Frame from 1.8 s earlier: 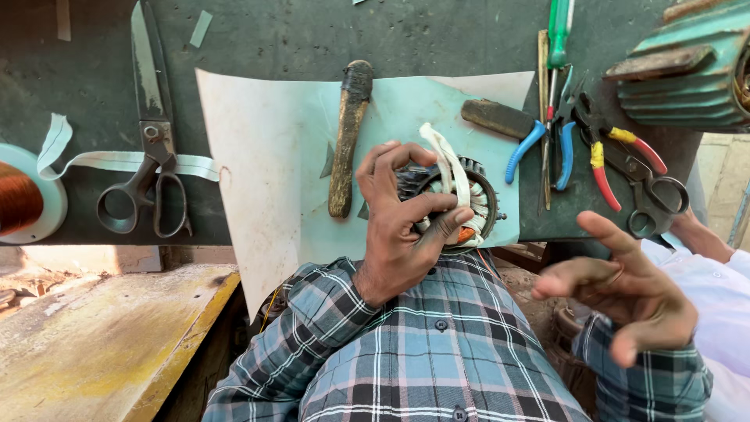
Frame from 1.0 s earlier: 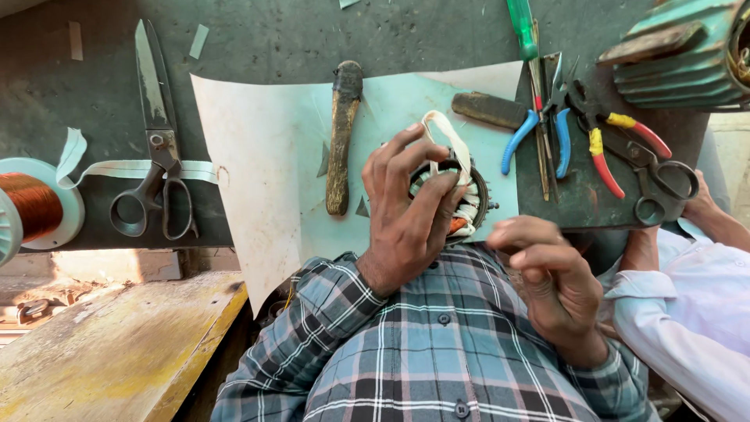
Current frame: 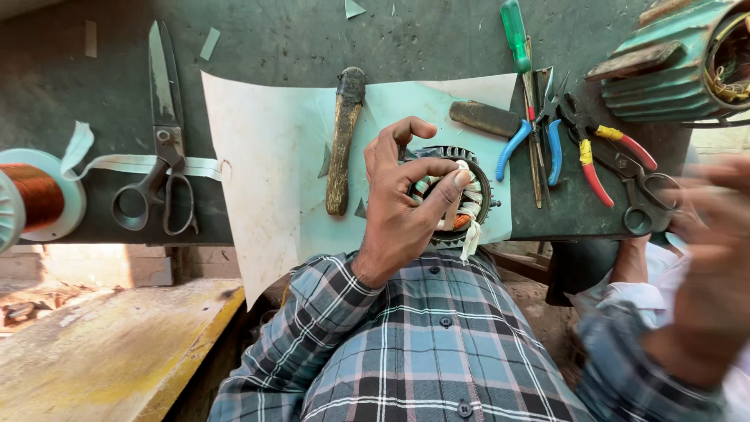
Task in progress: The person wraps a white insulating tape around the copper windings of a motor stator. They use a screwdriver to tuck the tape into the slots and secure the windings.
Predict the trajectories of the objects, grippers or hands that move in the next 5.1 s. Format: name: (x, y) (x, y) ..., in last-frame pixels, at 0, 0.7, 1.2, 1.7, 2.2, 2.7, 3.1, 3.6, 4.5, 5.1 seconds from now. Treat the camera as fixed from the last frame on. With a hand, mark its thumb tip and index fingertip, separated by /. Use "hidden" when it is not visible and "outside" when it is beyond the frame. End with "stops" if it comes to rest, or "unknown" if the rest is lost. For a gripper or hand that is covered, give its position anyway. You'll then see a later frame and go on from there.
white insulating tape strip: (461, 188) (464, 194) (462, 198) (477, 199) (450, 172) (473, 229) (478, 285) (554, 319) (450, 296) (465, 335)
left hand: (465, 180)/(461, 171) (476, 186)/(467, 179) (469, 173)/(464, 168) (454, 220)/(455, 204) (456, 230)/(455, 209) (461, 228)/(460, 208) (454, 224)/(456, 200) (443, 228)/(451, 202) (478, 342)/(457, 332) (505, 407)/(464, 390)
right hand: (611, 254)/(609, 205) (455, 197)/(454, 175) (471, 217)/(479, 190) (472, 240)/(479, 226) (452, 196)/(450, 183) (472, 245)/(491, 237) (470, 265)/(484, 263) (552, 327)/(557, 311) (573, 383)/(563, 336) (461, 284)/(456, 276)

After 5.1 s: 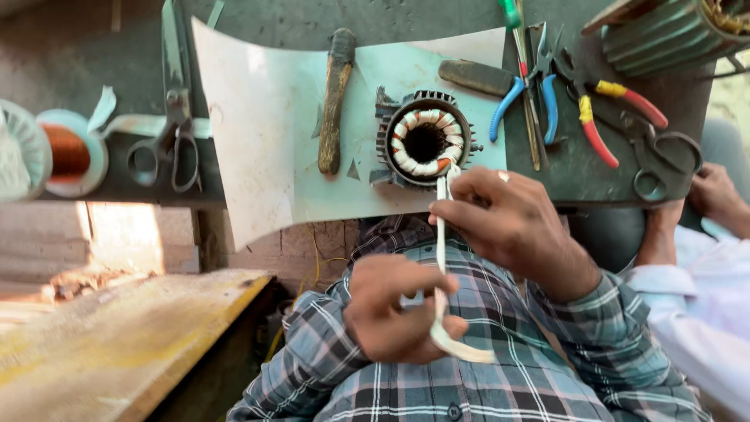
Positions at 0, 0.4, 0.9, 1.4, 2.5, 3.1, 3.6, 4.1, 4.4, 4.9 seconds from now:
small motor stator in dark finned housing: (425, 141) (411, 157) (415, 156) (417, 159) (410, 164) (412, 171) (412, 171) (405, 161) (399, 160) (399, 149)
white insulating tape strip: (441, 258) (377, 257) (400, 296) (387, 284) (363, 308) (464, 223) (479, 220) (455, 200) (449, 207) (442, 236)
left hand: (474, 319)/(434, 305) (357, 308)/(334, 285) outside/(376, 404) (391, 396)/(320, 360) outside (339, 350)/(338, 342) (442, 225)/(429, 210) (434, 197)/(425, 172) (441, 195)/(435, 180) (449, 233)/(443, 231)
right hand: (444, 219)/(436, 205) (441, 241)/(435, 229) (446, 252)/(415, 236) (433, 226)/(413, 209) (428, 238)/(422, 226) (498, 234)/(490, 249) (543, 264)/(535, 256) (517, 236)/(533, 221) (502, 293)/(514, 266) (477, 207)/(450, 197)

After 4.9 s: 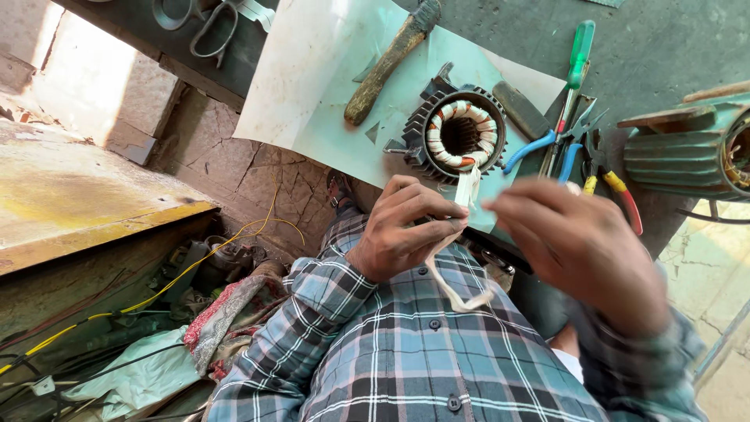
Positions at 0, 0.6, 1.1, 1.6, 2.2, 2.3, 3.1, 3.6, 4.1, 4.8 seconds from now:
small motor stator in dark finned housing: (458, 134) (458, 134) (458, 134) (464, 127) (457, 118) (458, 117) (458, 119) (472, 124) (486, 118) (472, 131)
white insulating tape strip: (451, 234) (462, 246) (468, 257) (478, 186) (474, 181) (474, 180) (463, 201) (465, 184) (477, 171) (467, 177)
flat dark wooden wedge tool: (520, 110) (520, 110) (520, 110) (520, 110) (520, 110) (520, 110) (520, 110) (520, 110) (556, 123) (502, 197)
left hand: (457, 235)/(456, 229) (451, 329)/(452, 321) (470, 357)/(469, 348) (442, 170)/(452, 154) (465, 177)/(463, 165) (465, 176)/(466, 166) (456, 186)/(467, 179) (450, 188)/(459, 179) (475, 166)/(478, 150) (469, 170)/(470, 156)
right hand: (502, 222)/(488, 200) (466, 210)/(456, 207) (462, 210)/(461, 210) (493, 187)/(484, 190) (483, 200)/(480, 197) (479, 201)/(477, 197) (491, 176)/(511, 123) (489, 174)/(517, 117) (576, 115)/(589, 110) (495, 186)/(517, 166)

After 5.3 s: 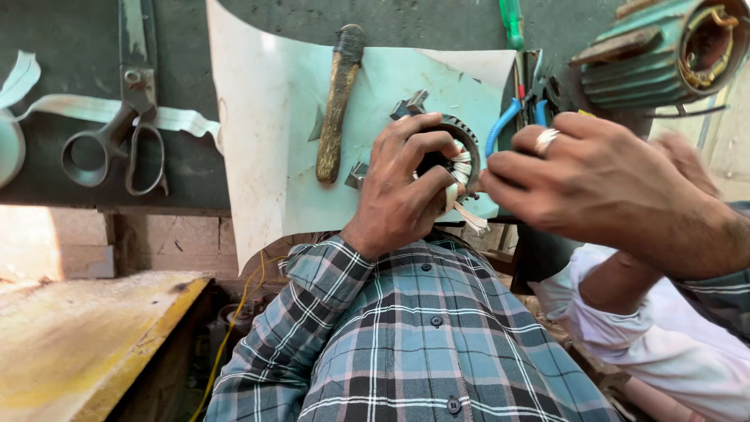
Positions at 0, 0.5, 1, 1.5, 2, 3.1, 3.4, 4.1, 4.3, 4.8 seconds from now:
small motor stator in dark finned housing: (437, 158) (437, 158) (439, 162) (440, 166) (438, 160) (448, 161) (453, 163) (449, 167) (446, 169) (454, 161)
white insulating tape strip: (457, 203) (457, 204) (454, 207) (456, 213) (447, 202) (452, 201) (462, 221) (459, 224) (454, 224) (451, 200)
flat dark wooden wedge tool: (480, 185) (485, 191) (475, 197) (471, 210) (464, 202) (471, 205) (512, 208) (483, 214) (482, 211) (464, 210)
left hand: (460, 191)/(445, 182) (456, 189)/(441, 185) (457, 194)/(443, 187) (453, 191)/(439, 187) (448, 190)/(440, 184) (453, 179)/(452, 175) (454, 224)/(456, 220) (451, 247)/(459, 238) (455, 241)/(456, 227) (453, 178)/(453, 171)
right hand: (522, 190)/(516, 175) (499, 196)/(485, 180) (531, 205)/(496, 189) (485, 214)/(476, 201) (485, 216)/(480, 202) (474, 218)/(482, 194) (524, 222)/(535, 209) (512, 235)/(493, 209) (519, 224)/(493, 203) (484, 219)/(482, 210)

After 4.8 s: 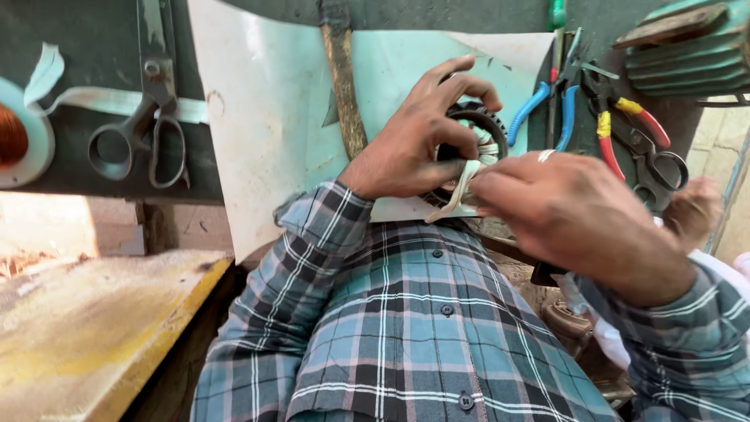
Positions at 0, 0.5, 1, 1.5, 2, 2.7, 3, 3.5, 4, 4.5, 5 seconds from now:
small motor stator in dark finned housing: (465, 149) (460, 145) (453, 137) (455, 138) (449, 130) (441, 127) (442, 126) (442, 126) (438, 125) stops
white insulating tape strip: (461, 190) (459, 178) (457, 173) (455, 175) (454, 183) (471, 180) (450, 175) (462, 169) (465, 150) (461, 144) (458, 140)
flat dark wooden wedge tool: (475, 199) (533, 200) (490, 205) (498, 207) (567, 66) (531, 76) stops
left hand: (464, 167)/(463, 160) (465, 165)/(458, 151) (456, 156)/(456, 144) (461, 158)/(455, 144) (463, 168)/(448, 162) (456, 191)/(451, 182) (460, 196)/(450, 193) (453, 181)/(439, 181) (437, 167)/(430, 164) (438, 154)/(437, 155) (432, 147)/(423, 157)
right hand: (494, 211)/(492, 203) (531, 205)/(532, 182) (471, 202)/(473, 184) (476, 197)/(479, 183) (531, 121)/(572, 42) (478, 171)/(472, 82) (470, 176)/(475, 73) (467, 176)/(478, 79) (475, 182)/(465, 94) (478, 176)/(463, 95) (481, 183)/(459, 103)

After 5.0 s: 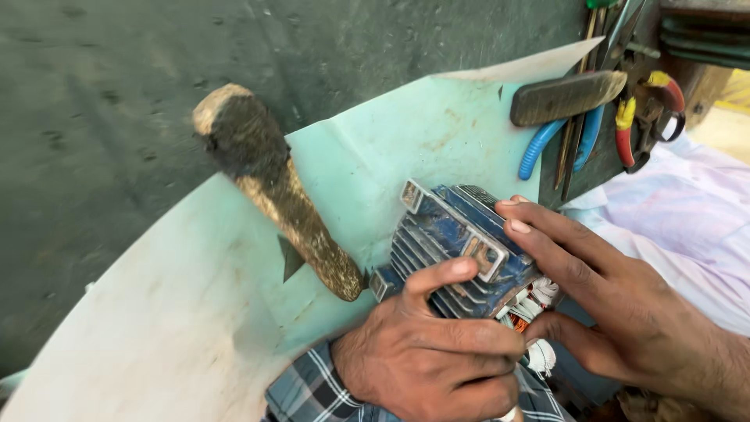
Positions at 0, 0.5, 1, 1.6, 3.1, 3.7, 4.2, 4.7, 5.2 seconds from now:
small motor stator in dark finned housing: (466, 256) (460, 263) (508, 291) (560, 351) (520, 327) (514, 324) (516, 324) (515, 318) (518, 315)
white insulating tape strip: (538, 355) (540, 356) (558, 377) (562, 397) (515, 364) (512, 364) (514, 366) (511, 361) (512, 358)
left hand: (506, 373)/(491, 378) (490, 411)/(476, 400) (573, 421)/(550, 412) (559, 371)/(567, 380) (542, 355)/(533, 372) (542, 364)/(532, 384) (541, 363)/(538, 381) (533, 361)/(532, 381) (534, 357)/(532, 378)
right hand: (538, 329)/(503, 226) (531, 336)/(495, 234) (539, 336)/(537, 231) (584, 338)/(603, 326) (537, 344)/(540, 315) (516, 358)/(531, 308) (535, 354)/(527, 317) (525, 336)/(542, 301) (521, 343)/(525, 307)

